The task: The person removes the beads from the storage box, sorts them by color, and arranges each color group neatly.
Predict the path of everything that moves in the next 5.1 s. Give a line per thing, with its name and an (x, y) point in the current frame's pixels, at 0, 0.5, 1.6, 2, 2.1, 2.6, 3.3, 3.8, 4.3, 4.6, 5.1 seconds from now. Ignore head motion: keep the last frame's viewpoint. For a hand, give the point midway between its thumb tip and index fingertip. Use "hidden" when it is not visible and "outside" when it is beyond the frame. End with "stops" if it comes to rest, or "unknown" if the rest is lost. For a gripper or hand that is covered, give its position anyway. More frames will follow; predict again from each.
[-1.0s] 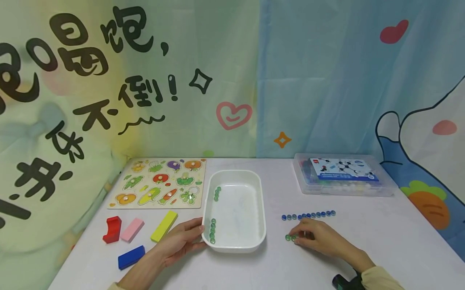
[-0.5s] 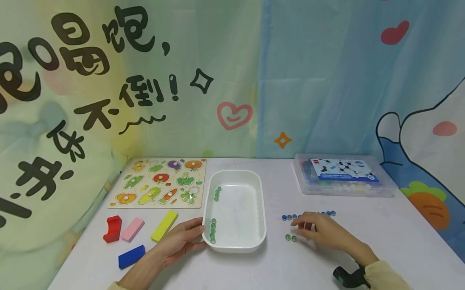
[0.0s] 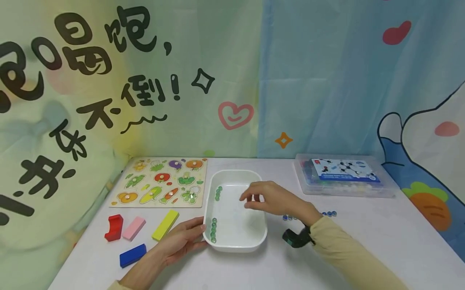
green glass bead: (214, 221) (214, 221) (250, 195) (293, 219) (298, 227) (300, 238) stops
right hand: (248, 203) (221, 217) (256, 196) (296, 217) (300, 224) (303, 236) (302, 233) (273, 205) (226, 209) (220, 219) (221, 222)

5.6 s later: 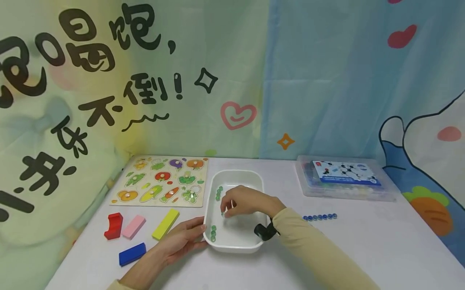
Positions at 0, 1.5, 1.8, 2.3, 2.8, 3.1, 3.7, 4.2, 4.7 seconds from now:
green glass bead: (224, 214) (306, 241) stops
green glass bead: (214, 228) (214, 228) (214, 228) (214, 228) (214, 228) (214, 228) (214, 227) (216, 221) (243, 203)
right hand: (231, 213) (310, 237) (309, 238) (305, 224) (248, 205) (224, 211) (222, 225) (224, 219) (249, 204)

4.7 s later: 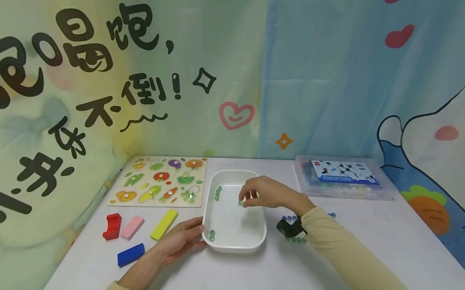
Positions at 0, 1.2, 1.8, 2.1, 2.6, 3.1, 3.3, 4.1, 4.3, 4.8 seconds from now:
green glass bead: (241, 203) (311, 240) stops
green glass bead: (217, 199) (217, 199) (217, 199) (217, 199) (217, 199) (217, 199) (217, 199) (224, 192) (235, 189) (292, 203)
right hand: (248, 204) (313, 236) (312, 226) (288, 208) (235, 190) (224, 197) (224, 199) (231, 193) (243, 190) (296, 203)

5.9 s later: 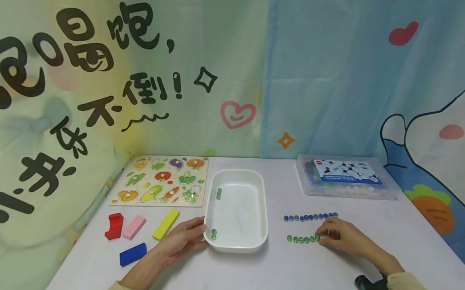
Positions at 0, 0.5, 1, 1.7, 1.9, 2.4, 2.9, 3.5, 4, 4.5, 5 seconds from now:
green glass bead: (218, 197) (218, 197) (218, 197) (218, 197) (217, 196) (219, 198) (241, 191) (322, 224) (324, 237) stops
right hand: (319, 237) (319, 228) (267, 192) (224, 195) (225, 197) (227, 198) (248, 191) (323, 223) (325, 236) (325, 237) (314, 214)

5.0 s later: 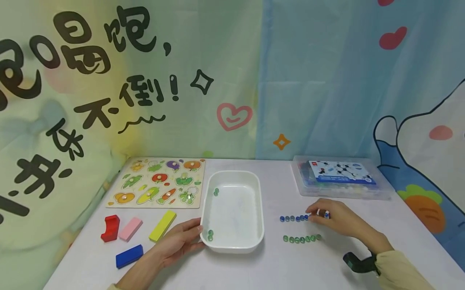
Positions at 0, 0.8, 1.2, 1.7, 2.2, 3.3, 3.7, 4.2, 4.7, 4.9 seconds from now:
green glass bead: (216, 193) (216, 193) (216, 193) (216, 195) (231, 188) (325, 233) stops
right hand: (309, 214) (229, 186) (222, 193) (224, 195) (237, 189) (327, 232) (326, 235) (316, 213) (253, 192) (233, 188)

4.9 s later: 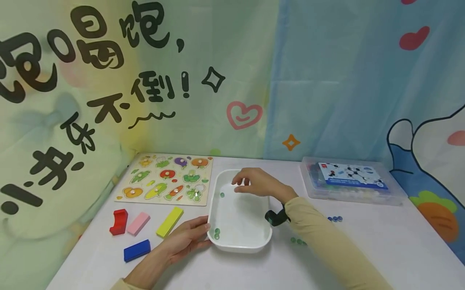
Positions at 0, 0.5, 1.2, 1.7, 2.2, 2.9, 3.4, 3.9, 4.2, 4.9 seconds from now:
green glass bead: (222, 194) (222, 194) (224, 193) (237, 185) (305, 204) (340, 239) stops
right hand: (241, 188) (229, 194) (230, 194) (243, 187) (306, 204) (340, 238) (339, 239) (314, 212) (261, 196) (225, 221)

